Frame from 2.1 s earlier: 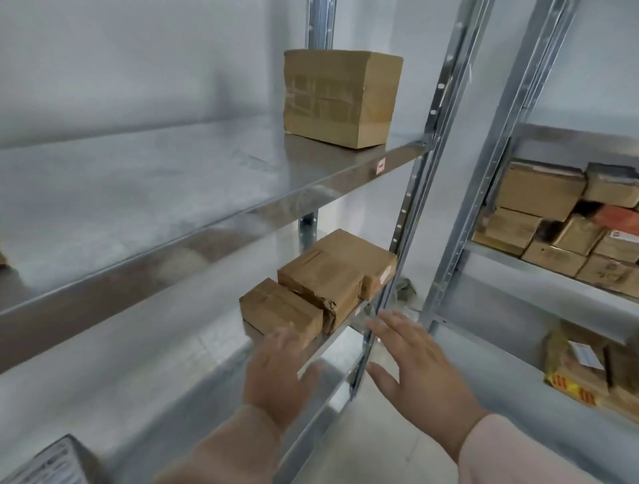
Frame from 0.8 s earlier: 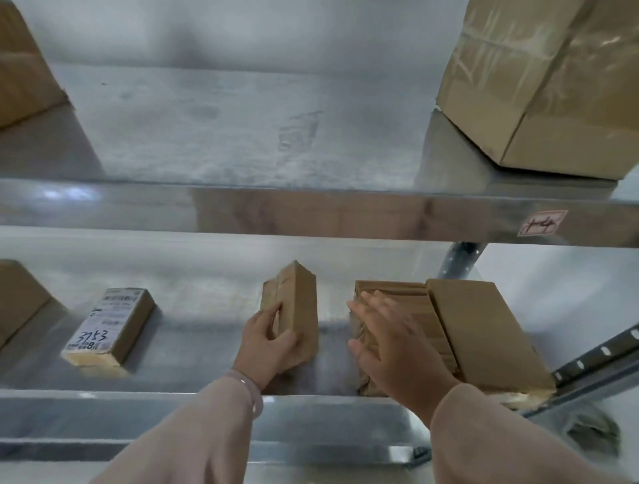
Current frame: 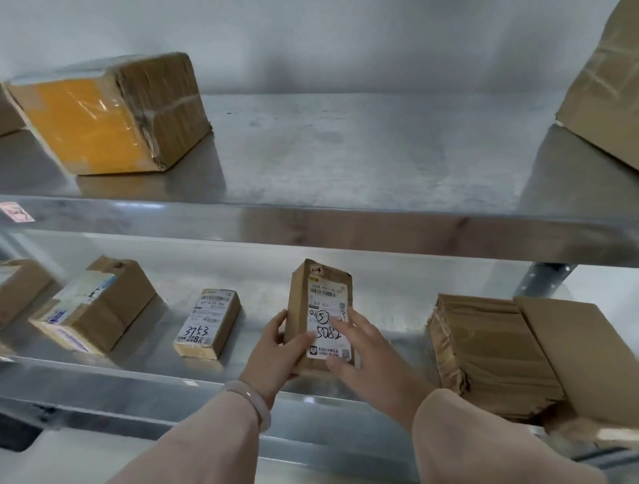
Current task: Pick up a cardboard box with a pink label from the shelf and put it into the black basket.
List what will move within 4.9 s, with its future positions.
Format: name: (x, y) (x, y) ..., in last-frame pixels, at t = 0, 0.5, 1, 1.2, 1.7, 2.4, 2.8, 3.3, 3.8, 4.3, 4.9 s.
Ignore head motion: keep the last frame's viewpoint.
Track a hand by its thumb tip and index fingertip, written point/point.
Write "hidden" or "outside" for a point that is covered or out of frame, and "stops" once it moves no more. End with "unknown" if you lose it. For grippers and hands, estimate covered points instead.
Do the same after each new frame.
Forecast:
small cardboard box with white label: (321, 315) (308, 337) (304, 336) (304, 336) (304, 336) (304, 336) (304, 336) (304, 336) hidden hidden hidden
cardboard box with pink label: (491, 354) (491, 354) (482, 353) (474, 352) (438, 335) (446, 320) (386, 313) (68, 425) outside outside outside
left hand: (318, 331)/(293, 310) (302, 329)/(281, 309) (487, 367)/(479, 333) (464, 369)/(466, 335) (465, 327)/(417, 317) (411, 326)/(399, 309) (370, 334)/(336, 292) outside outside outside outside
right hand: (327, 353)/(330, 312) (449, 336)/(461, 303) (513, 359)/(530, 325) (524, 351)/(546, 322) (478, 347)/(466, 316) (478, 348)/(482, 308) (410, 348)/(414, 292) (78, 474)/(56, 413) outside outside outside

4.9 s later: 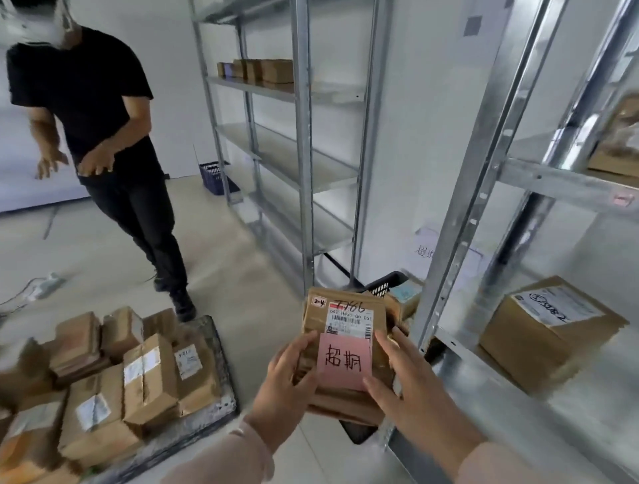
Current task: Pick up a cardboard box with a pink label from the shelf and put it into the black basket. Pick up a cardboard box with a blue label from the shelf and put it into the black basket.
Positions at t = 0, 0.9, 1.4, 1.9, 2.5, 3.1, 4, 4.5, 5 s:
cardboard box with pink label: (344, 353) (360, 259) (399, 272) (436, 293) (429, 295) (429, 295) hidden hidden hidden
left hand: (321, 366)/(318, 334) (350, 272)/(352, 255) (389, 272)/(397, 263) (426, 292)/(432, 285) (413, 287)/(424, 280) (386, 269)/(404, 253) unknown
right hand: (363, 375)/(379, 323) (363, 269)/(379, 250) (392, 265)/(413, 258) (405, 275)/(427, 272) (404, 277)/(427, 273) (368, 276)/(396, 263) unknown

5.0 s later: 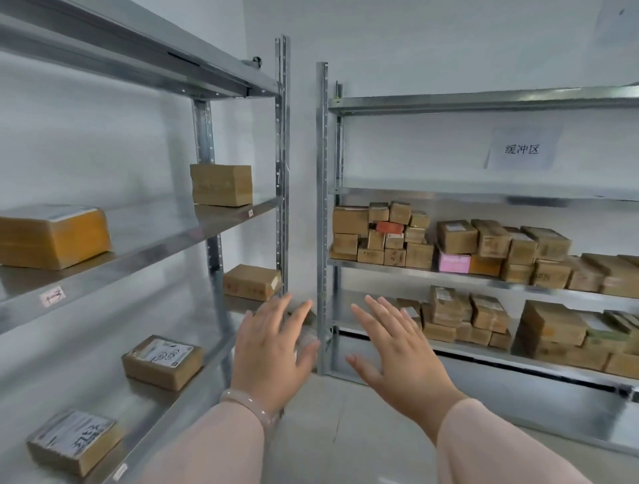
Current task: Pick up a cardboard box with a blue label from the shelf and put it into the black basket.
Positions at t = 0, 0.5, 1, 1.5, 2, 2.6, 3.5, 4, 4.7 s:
cardboard box with blue label: (252, 282) (252, 282) (252, 282) (249, 281) (245, 293) (237, 293) (195, 316) (148, 429) outside
left hand: (314, 341)/(305, 304) (302, 295)/(293, 277) (273, 273)/(264, 261) (263, 274)/(253, 272) (262, 275)/(247, 278) (242, 272)/(246, 276) (218, 292)/(196, 299) (193, 383)/(161, 419) outside
right hand: (349, 348)/(355, 298) (325, 289)/(324, 266) (293, 264)/(295, 247) (269, 264)/(265, 257) (259, 270)/(256, 264) (248, 261)/(244, 266) (225, 281)/(212, 272) (202, 369)/(180, 347) outside

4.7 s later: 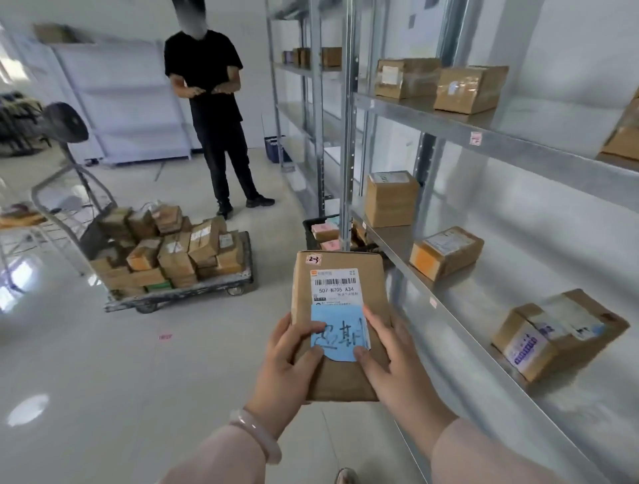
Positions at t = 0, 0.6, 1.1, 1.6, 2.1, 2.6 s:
cardboard box with blue label: (339, 325) (290, 212) (272, 184) (297, 175) (316, 176) (331, 202)
left hand: (317, 351)/(330, 335) (280, 227)/(279, 208) (261, 196)/(262, 177) (288, 180)/(291, 169) (309, 182)/(315, 176) (323, 207)/(332, 202)
right hand: (354, 347)/(359, 306) (302, 222)/(300, 201) (277, 189)/(279, 173) (304, 178)/(312, 170) (320, 177)/(331, 175) (325, 193)/(332, 189)

